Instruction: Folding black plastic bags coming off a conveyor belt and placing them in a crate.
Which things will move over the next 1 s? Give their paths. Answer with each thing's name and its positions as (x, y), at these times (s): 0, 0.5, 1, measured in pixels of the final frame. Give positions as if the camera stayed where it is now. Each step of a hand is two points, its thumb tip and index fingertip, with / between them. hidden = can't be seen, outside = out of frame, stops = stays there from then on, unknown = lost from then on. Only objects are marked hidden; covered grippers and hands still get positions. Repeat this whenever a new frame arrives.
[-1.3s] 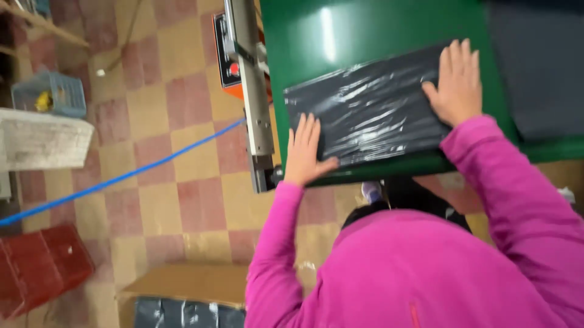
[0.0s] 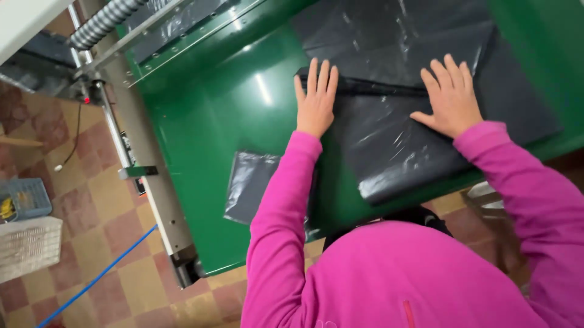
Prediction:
large black plastic bag: (401, 132) (412, 94) (403, 78)
left hand: (322, 99)/(330, 69) (301, 58)/(299, 52) (297, 39)/(285, 31)

